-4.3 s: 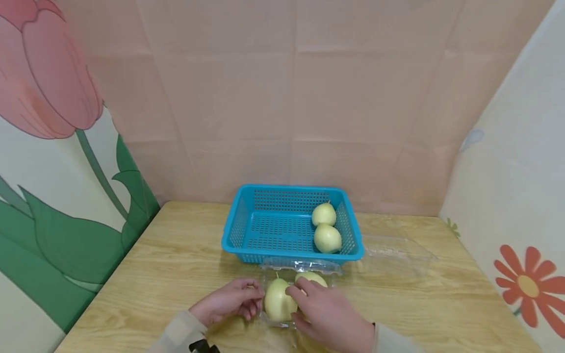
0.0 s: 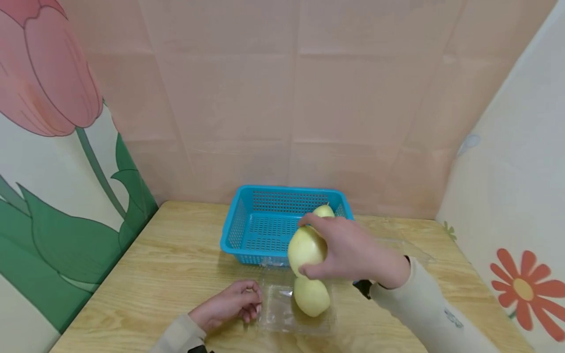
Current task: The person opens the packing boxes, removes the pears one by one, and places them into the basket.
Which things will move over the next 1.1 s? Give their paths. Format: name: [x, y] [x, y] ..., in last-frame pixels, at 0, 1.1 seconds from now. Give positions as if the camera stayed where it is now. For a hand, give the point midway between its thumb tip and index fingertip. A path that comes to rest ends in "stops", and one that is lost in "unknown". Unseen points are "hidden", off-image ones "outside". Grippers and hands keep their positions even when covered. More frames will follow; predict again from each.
pale yellow pear: [307, 251] [299, 208]
right hand: [310, 249] [303, 203]

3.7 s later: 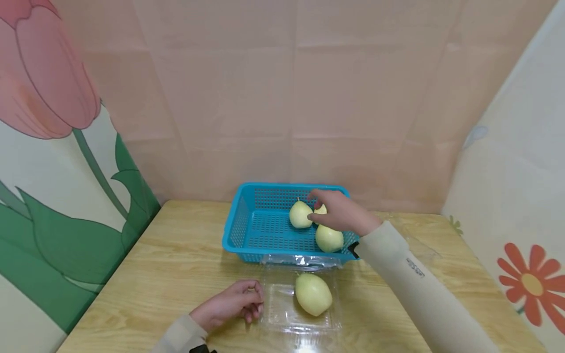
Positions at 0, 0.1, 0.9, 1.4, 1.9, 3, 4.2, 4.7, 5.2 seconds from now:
pale yellow pear: [313, 294] [313, 294] [313, 294] [313, 294] [310, 294] [304, 293] [311, 301] [333, 305] [349, 299]
right hand: [318, 210] [324, 214] [365, 266] [349, 302] [329, 294] [314, 297] [319, 302] [337, 303] [353, 299]

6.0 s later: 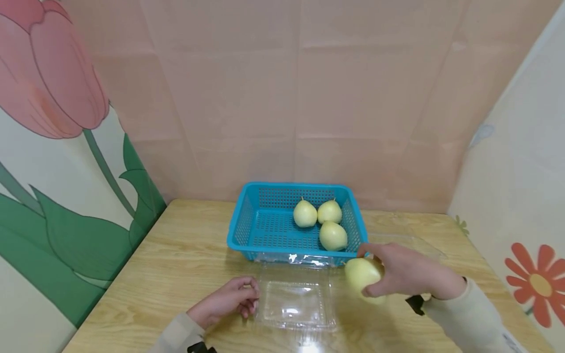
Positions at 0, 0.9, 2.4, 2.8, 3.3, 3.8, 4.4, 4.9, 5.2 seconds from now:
pale yellow pear: [365, 280] [342, 230] [311, 225] [309, 229] [308, 232] stops
clear plastic clamshell box: [295, 296] [295, 296] [297, 296] [297, 296] [297, 296] [296, 295] [283, 295] [259, 290] [236, 287]
left hand: [269, 297] [269, 296] [270, 296] [270, 296] [270, 296] [270, 295] [257, 295] [233, 288] [211, 285]
right hand: [371, 279] [349, 227] [316, 220] [314, 223] [312, 227] [313, 232] [320, 225] [330, 227] [332, 230]

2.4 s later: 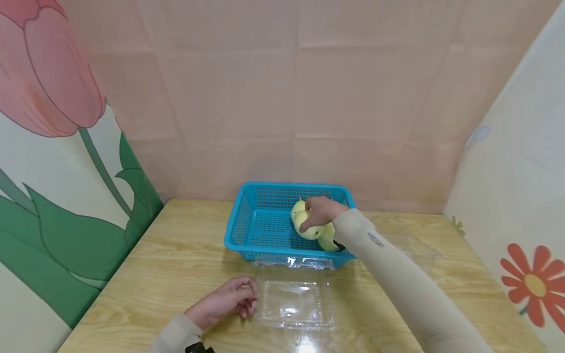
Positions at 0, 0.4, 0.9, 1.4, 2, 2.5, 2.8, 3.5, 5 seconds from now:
pale yellow pear: [308, 226] [307, 229] [305, 232] stops
clear plastic clamshell box: [294, 296] [294, 296] [294, 296] [293, 295] [280, 295] [256, 290] [233, 287] [198, 280] [195, 244]
left hand: [267, 296] [267, 296] [267, 296] [267, 295] [254, 295] [230, 288] [208, 286] [174, 275] [181, 234]
right hand: [313, 220] [311, 223] [309, 227] [310, 232] [318, 225] [327, 227] [330, 231] [330, 233] [334, 239]

